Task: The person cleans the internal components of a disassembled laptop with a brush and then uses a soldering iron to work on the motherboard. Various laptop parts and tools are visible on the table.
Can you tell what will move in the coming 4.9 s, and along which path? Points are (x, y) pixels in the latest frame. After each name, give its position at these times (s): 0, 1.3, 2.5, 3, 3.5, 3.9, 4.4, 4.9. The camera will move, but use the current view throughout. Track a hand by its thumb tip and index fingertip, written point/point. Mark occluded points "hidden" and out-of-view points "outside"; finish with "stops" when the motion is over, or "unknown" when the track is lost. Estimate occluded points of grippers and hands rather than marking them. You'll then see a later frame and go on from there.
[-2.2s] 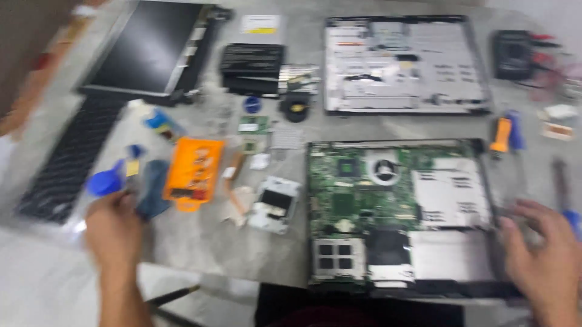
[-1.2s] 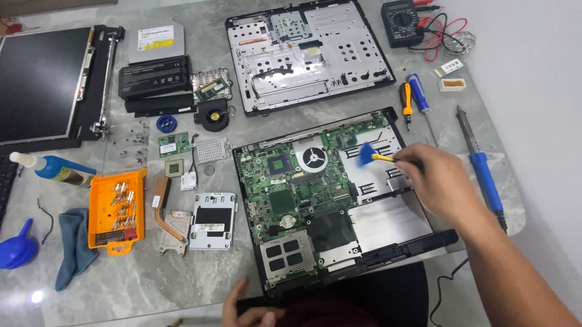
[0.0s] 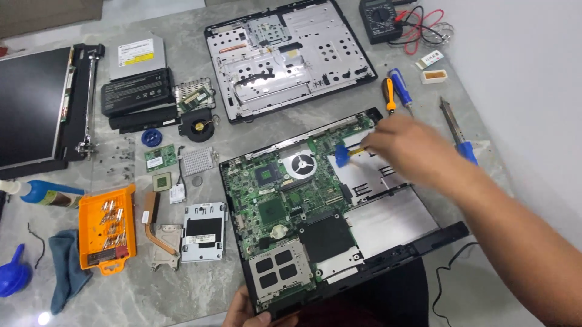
small brush with blue bristles: (356, 151) (350, 186) (393, 196) (384, 209) (372, 207) (401, 199) (372, 206) (370, 203)
laptop base with green motherboard: (332, 209) (279, 204) (275, 205) (274, 204) (278, 205) (281, 204) (303, 204) (307, 203)
left hand: (269, 308)/(264, 285) (212, 308)/(199, 279) (206, 305)/(194, 280) (206, 308)/(199, 281) (208, 308)/(200, 283) (217, 308)/(211, 278) (259, 307)/(251, 273) (266, 310)/(255, 276)
right hand: (373, 151)/(369, 145) (373, 172)/(360, 178) (405, 207)/(400, 197) (390, 214)/(382, 207) (382, 215)/(380, 204) (405, 204)/(400, 196) (373, 213)/(374, 204) (377, 208)/(377, 200)

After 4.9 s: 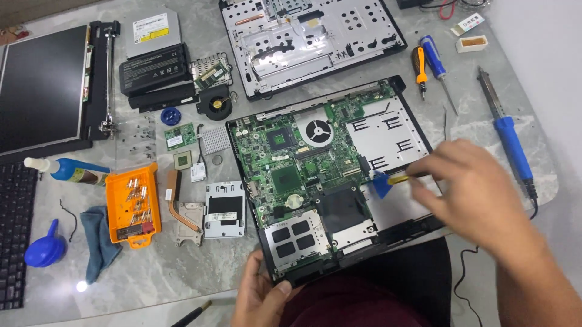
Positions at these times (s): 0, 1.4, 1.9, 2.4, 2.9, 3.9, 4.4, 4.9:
small brush with blue bristles: (398, 179) (465, 142) stops
laptop base with green motherboard: (329, 180) (346, 170) (349, 155) (347, 174) stops
left hand: (290, 283)/(279, 251) (285, 261)/(264, 222) (259, 228)/(240, 199) (267, 259)/(263, 237) (286, 281)/(257, 237) (375, 307)/(382, 305) (386, 301)/(381, 300) (374, 293)/(376, 302)
right hand: (407, 184)/(407, 175) (484, 199)/(470, 180) (517, 182)/(534, 149) (463, 234)/(467, 209) (456, 223)/(453, 200) (469, 182)/(474, 170) (468, 176)/(468, 159) (468, 167)/(465, 151)

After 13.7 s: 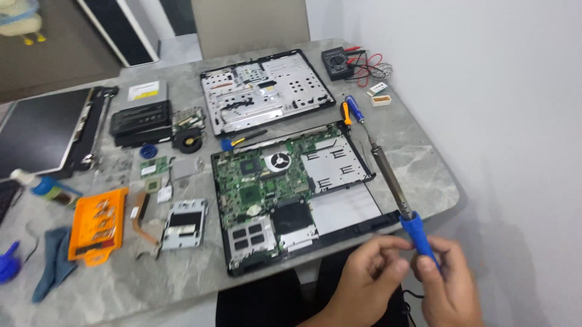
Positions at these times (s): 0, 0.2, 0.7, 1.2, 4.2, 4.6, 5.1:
blue-handled soldering iron: (411, 221) (392, 246) (326, 246) (309, 235) hidden hidden hidden
blue solder wire spool: (148, 151) (148, 151) (148, 151) (148, 151) (148, 151) (145, 152) (138, 139)
small green wireless card: (154, 167) (154, 167) (154, 167) (154, 167) (154, 167) (154, 167) (147, 155)
left hand: (403, 265)/(411, 251) (401, 275)/(403, 257) (346, 264)/(346, 255) (329, 257)/(339, 246) (143, 240)/(128, 218) (143, 159)/(137, 143) (134, 143)/(129, 119)
right hand: (426, 258)/(425, 242) (400, 283)/(415, 258) (374, 326)/outside (369, 262)/(353, 275) unknown

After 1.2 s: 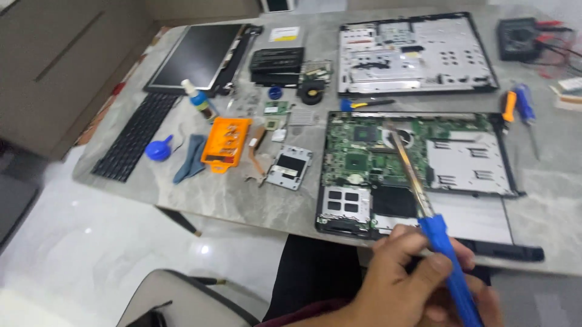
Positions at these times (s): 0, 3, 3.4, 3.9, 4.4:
blue-handled soldering iron: (433, 227) hidden hidden hidden (537, 209)
blue solder wire spool: (275, 93) (275, 93) (276, 92) (277, 78) (294, 147)
small green wireless card: (276, 108) (276, 108) (276, 108) (281, 95) (280, 97)
left hand: (451, 260)/(467, 254) (261, 167)/(254, 145) (274, 98)/(273, 82) (275, 81)/(278, 57) (300, 150)/(304, 137)

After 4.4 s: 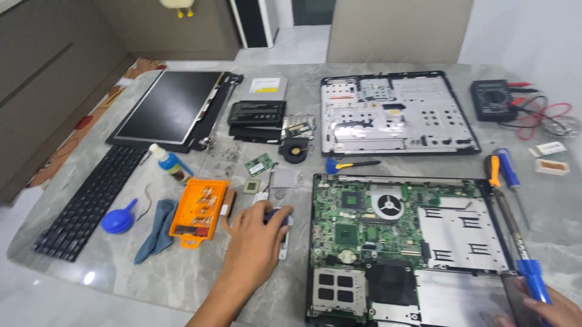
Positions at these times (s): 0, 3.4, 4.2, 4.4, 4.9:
blue-handled soldering iron: (528, 269) hidden (449, 179) (449, 178) (460, 170)
blue solder wire spool: (277, 217) (392, 192) (413, 210) (415, 211) (402, 208)
left hand: (284, 226)/(288, 209) (405, 216)/(402, 179) (427, 241)/(414, 198) (427, 239)/(419, 198) (395, 221)/(422, 205)

